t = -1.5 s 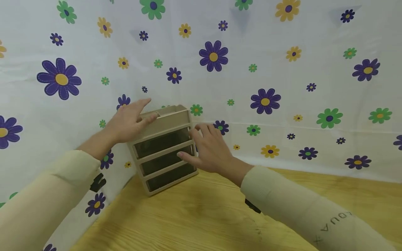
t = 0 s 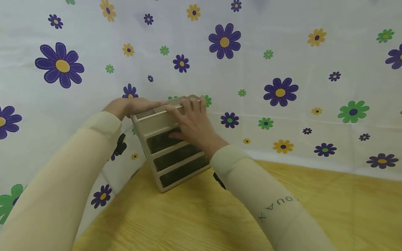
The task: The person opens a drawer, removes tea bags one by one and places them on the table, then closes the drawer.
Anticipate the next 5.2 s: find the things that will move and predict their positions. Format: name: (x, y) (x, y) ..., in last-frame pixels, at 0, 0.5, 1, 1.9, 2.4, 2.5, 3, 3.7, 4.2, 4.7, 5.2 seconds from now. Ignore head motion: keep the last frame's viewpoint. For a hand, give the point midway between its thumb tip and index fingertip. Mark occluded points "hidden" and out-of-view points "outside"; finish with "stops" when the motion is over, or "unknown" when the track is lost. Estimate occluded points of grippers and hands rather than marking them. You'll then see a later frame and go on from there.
beige plastic drawer organizer: (172, 145) (184, 148) (203, 151) (261, 154) (276, 155) (277, 155) (275, 155) (282, 154) (280, 154) (278, 149) (273, 145)
left hand: (157, 109) (165, 112) (182, 122) (232, 125) (242, 127) (239, 122) (248, 101) (244, 107) (237, 111) (231, 115) (230, 120)
right hand: (165, 122) (185, 124) (215, 126) (280, 128) (310, 106) (316, 100) (262, 135) (274, 133) (285, 120) (284, 111) (287, 104)

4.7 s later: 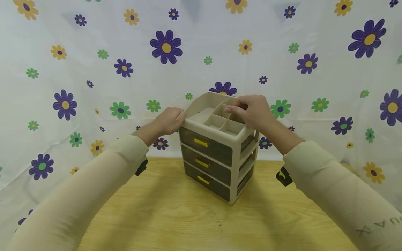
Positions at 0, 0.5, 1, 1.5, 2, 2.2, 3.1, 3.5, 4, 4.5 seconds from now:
beige plastic drawer organizer: (219, 147) (216, 144) (220, 139) stops
translucent drawer with yellow handle: (205, 146) (205, 146) (205, 146) (205, 146) (211, 138) (212, 139) (213, 138) (214, 138) (215, 138) (217, 139)
right hand: (223, 111) (227, 106) (230, 98) (219, 114) (214, 141) (214, 139) stops

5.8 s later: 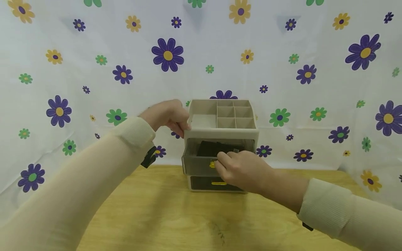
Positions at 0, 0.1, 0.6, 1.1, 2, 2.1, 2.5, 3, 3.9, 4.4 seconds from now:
translucent drawer with yellow handle: (219, 158) (217, 161) (223, 169) stops
black tea bag packet: (225, 149) (225, 149) (225, 149) (225, 149) (227, 159) (227, 159) (227, 154) (226, 138) (277, 132) (279, 164)
right hand: (214, 161) (211, 167) (222, 175) unknown

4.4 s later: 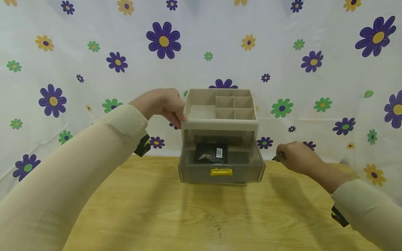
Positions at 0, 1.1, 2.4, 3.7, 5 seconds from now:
black tea bag packet: (280, 158) (275, 171) stops
black tea bag packet: (211, 153) (211, 153) (211, 153) (208, 154) (240, 127)
right hand: (268, 155) (273, 177) (260, 132) (201, 155) (230, 128)

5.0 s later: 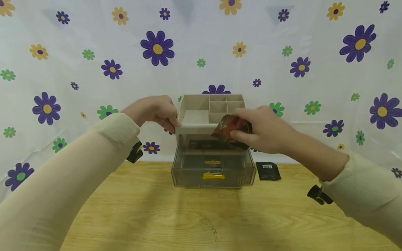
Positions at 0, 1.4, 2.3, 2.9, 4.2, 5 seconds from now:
black tea bag packet: (231, 130) (296, 159) (293, 172) stops
right hand: (222, 131) (283, 153) (289, 180) (283, 162) (206, 169) (202, 167)

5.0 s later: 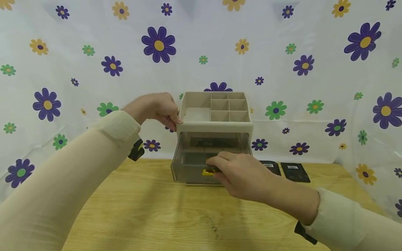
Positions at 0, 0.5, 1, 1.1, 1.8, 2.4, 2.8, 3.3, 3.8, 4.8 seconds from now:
translucent drawer with yellow handle: (212, 162) (211, 158) (212, 152) (212, 151) (212, 150) (214, 149) (215, 143) stops
right hand: (204, 166) (202, 164) (203, 153) (203, 151) (204, 149) (206, 146) (208, 140) (206, 152) (206, 157) (204, 161)

